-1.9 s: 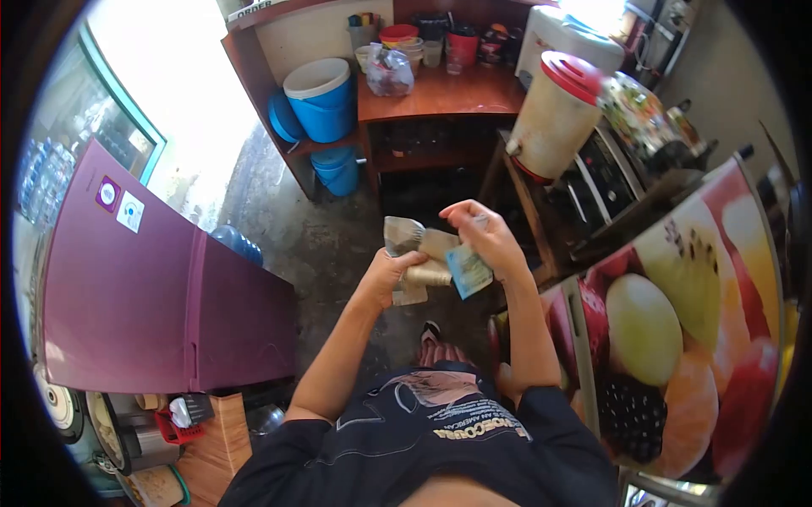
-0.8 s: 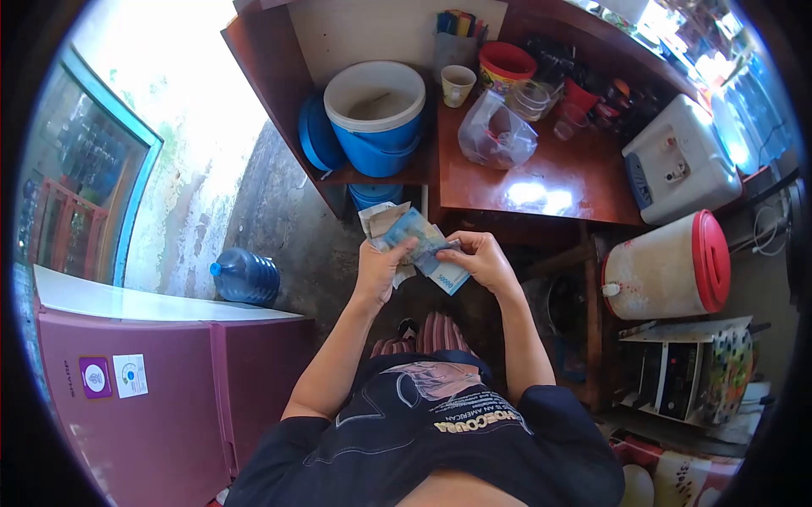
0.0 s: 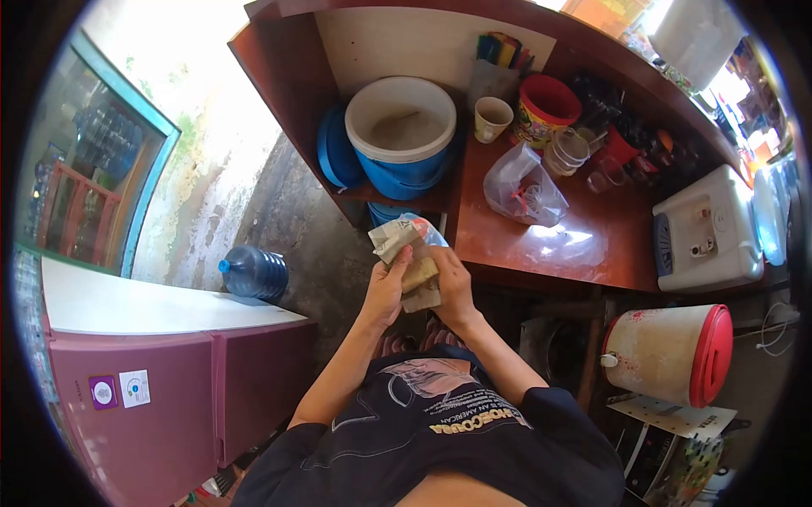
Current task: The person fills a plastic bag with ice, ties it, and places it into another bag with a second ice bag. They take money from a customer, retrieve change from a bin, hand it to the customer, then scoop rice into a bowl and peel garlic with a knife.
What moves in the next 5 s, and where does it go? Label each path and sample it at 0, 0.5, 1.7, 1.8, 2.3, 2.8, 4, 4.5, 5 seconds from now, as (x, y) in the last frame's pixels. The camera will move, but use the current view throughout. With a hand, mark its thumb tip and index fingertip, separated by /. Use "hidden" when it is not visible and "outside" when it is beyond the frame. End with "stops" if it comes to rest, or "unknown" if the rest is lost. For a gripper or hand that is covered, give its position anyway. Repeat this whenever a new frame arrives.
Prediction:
bunch of banknotes: (411, 257) (399, 233) (191, 189) (171, 184) (166, 147) (214, 62) outside outside outside
small translucent plastic bag with red contents: (523, 189) (525, 186) (286, 156) (243, 166) (225, 125) (269, 42) outside outside outside
left hand: (405, 248)/(416, 241) (392, 221)/(400, 215) (183, 188)/(190, 182) (164, 184)/(171, 178) (160, 145)/(166, 142) (211, 59)/(217, 61) outside outside outside
right hand: (422, 276)/(427, 250) (561, 201)/(569, 201) (248, 96)/(246, 110) (213, 113)/(212, 126) (205, 95)/(210, 100) (258, 12)/(261, 16) outside outside outside

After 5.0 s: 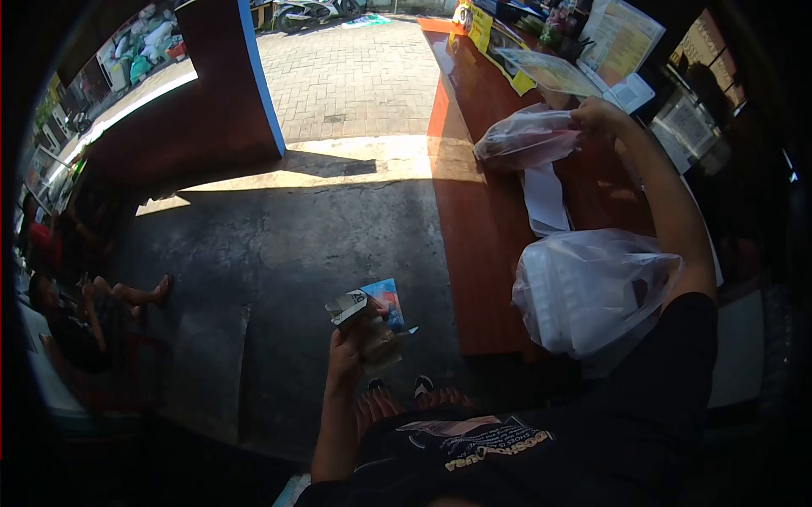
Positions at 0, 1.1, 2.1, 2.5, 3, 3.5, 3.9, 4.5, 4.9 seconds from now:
bunch of banknotes: (370, 324) (384, 340) (365, 335) (359, 366) (360, 385) (349, 384) (350, 383) (346, 380) (343, 381)
left hand: (361, 318)/(372, 308) (375, 336)/(385, 327) (364, 324)/(375, 312) (353, 359)/(365, 342) (355, 382)/(363, 365) (342, 384)/(348, 370) (340, 373)/(353, 361) (343, 364)/(351, 351) (347, 367)/(352, 355)
right hand: (571, 115)/(576, 125) (560, 118)/(572, 110) (672, 383)/(683, 306) (388, 354)/(399, 335) (381, 344)/(384, 335) (386, 338)/(386, 332) (388, 335)/(383, 328) (367, 347)/(350, 340) (371, 364)/(351, 342)

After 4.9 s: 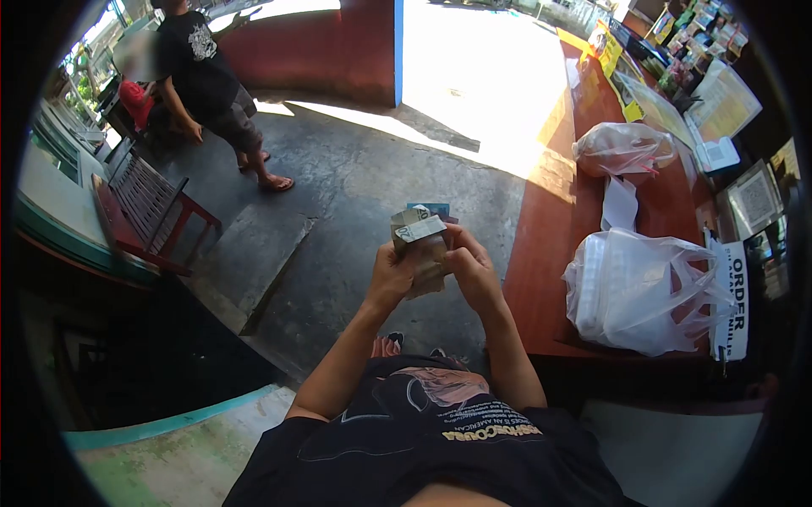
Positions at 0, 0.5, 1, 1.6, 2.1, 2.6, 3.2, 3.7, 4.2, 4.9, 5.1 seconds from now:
bunch of banknotes: (422, 247) (440, 235) (445, 224) (438, 202) (454, 172) (427, 153) (402, 129) hidden hidden hidden hidden
left hand: (426, 246)/(433, 241) (417, 243)/(425, 226) (433, 230)/(439, 195) (442, 212)/(410, 168) (352, 270)/(333, 247) (326, 369)/(321, 364) (325, 337)/(324, 334) (405, 320)/(398, 324) (527, 423)/(529, 420) (611, 374)/(608, 376) (636, 353)/(633, 355)
right hand: (447, 252)/(438, 228) (489, 223)/(485, 210) (460, 216)/(456, 211) (462, 200)/(477, 190) (468, 178)/(463, 164) (436, 166)/(436, 150) (433, 156)/(448, 139) (492, 414)/(499, 410) (510, 481)/(511, 481) (632, 414)/(630, 411) (643, 393)/(640, 391)

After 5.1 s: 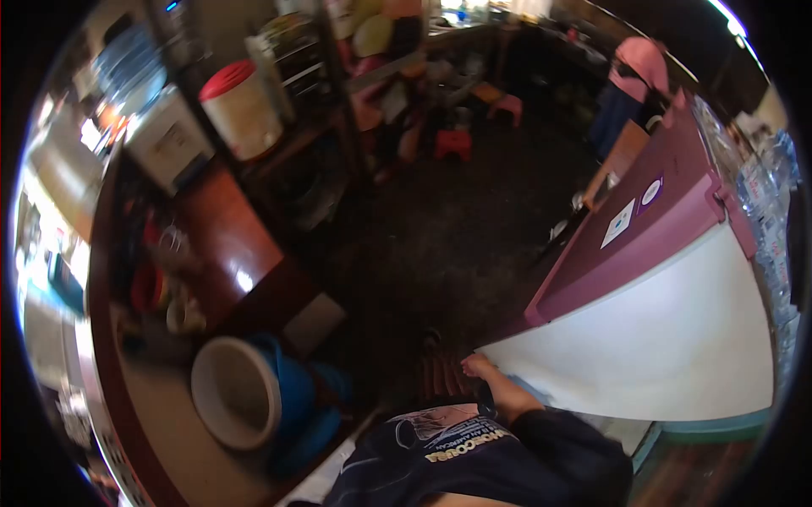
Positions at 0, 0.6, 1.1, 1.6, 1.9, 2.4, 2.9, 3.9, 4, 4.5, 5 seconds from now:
pale yellow bowl: hidden hidden (706, 223) (706, 223) (705, 224) (717, 173) (704, 152) (693, 146) (691, 145) (719, 146) (725, 155)
white rice paddle: hidden hidden hidden hidden hidden hidden (704, 215) (786, 178) hidden (758, 137) (683, 133)
rice cooker lid: hidden (766, 219) (766, 219) (766, 219) (766, 219) (766, 219) (766, 219) (766, 231) (767, 241) (746, 174) (707, 172)
left hand: (367, 383)/(370, 386) (387, 238)/(390, 244) (432, 134)/(433, 138) (575, 104)/(576, 108) (633, 117)/(635, 121) (695, 142)/(700, 143) (692, 128)/(693, 129) (689, 123)/(688, 127) (688, 124)/(687, 128) (707, 126)/(705, 122) (715, 133)/(716, 133)
right hand: (465, 360)/(459, 362) (473, 199)/(470, 200) (534, 199)/(532, 200) (695, 151)/(697, 151) (706, 207)/(714, 204) (711, 151)/(712, 162) (704, 215)/(705, 218) unknown

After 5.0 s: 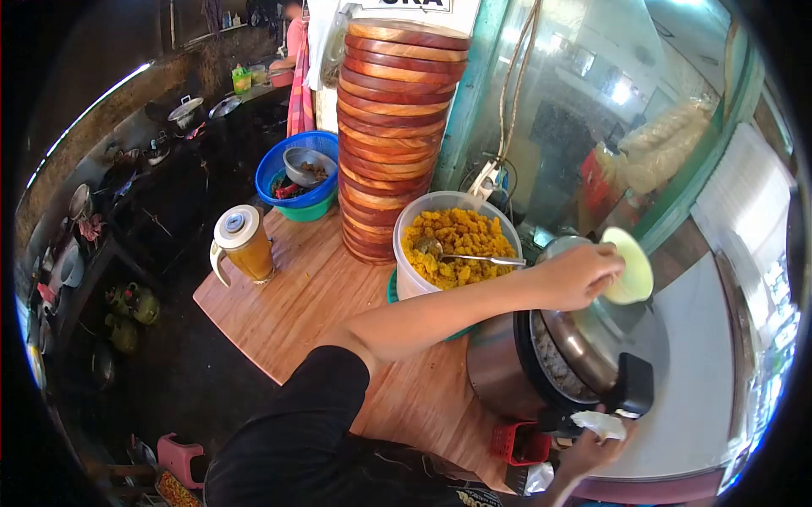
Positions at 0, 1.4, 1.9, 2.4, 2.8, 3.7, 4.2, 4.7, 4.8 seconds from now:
pale yellow bowl: (625, 266) (604, 329) (604, 329) hidden hidden hidden hidden hidden hidden
white rice paddle: (599, 425) (656, 389) hidden hidden hidden hidden hidden hidden hidden
rice cooker lid: (596, 323) (560, 336) (560, 336) (560, 336) (560, 336) hidden hidden hidden hidden
left hand: (609, 280)/(615, 276) (304, 408)/(310, 401) (334, 473)/(322, 466) outside outside outside outside outside outside
right hand: (605, 413)/(618, 415) (642, 428)/(659, 416) (636, 387)/(639, 374) (318, 504)/(309, 499) outside outside outside outside outside

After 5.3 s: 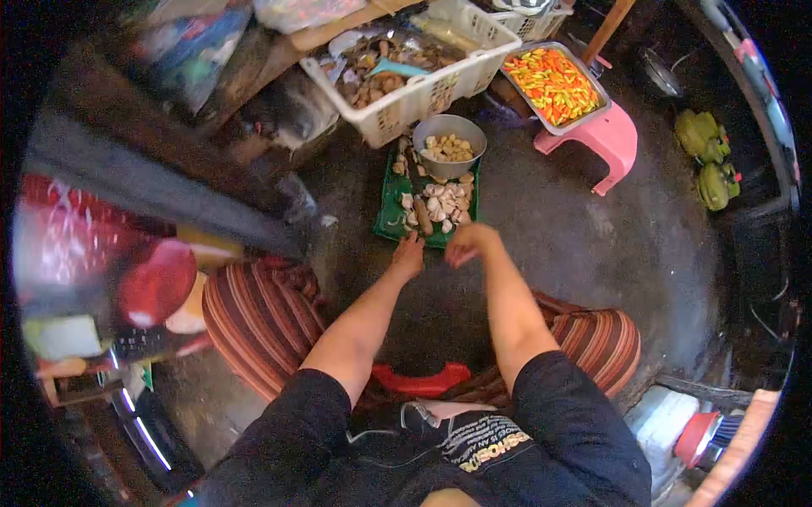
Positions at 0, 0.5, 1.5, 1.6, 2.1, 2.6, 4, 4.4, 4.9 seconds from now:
green tray of garlic: (429, 193) (421, 245) (420, 254) stops
kitchen knife with wooden handle: (419, 203) (404, 240) (440, 207) (440, 205) (458, 199) (414, 203) (395, 213) stops
garlic clove: hidden hidden (411, 241) (412, 240) (424, 244) (408, 247) (385, 245) (389, 236) (391, 240)
left hand: (416, 264)/(419, 242) (412, 302)/(413, 293) (411, 236)/(413, 231) (411, 234)/(412, 229) (421, 239)/(424, 236) (405, 239)/(405, 236) (391, 244)/(389, 241) stops
right hand: (451, 260)/(452, 264) (410, 272)/(421, 267) (422, 243)/(429, 239) (420, 242)/(426, 242) (434, 247)/(435, 243) (421, 240)/(417, 237) (406, 244)/(401, 248) stops

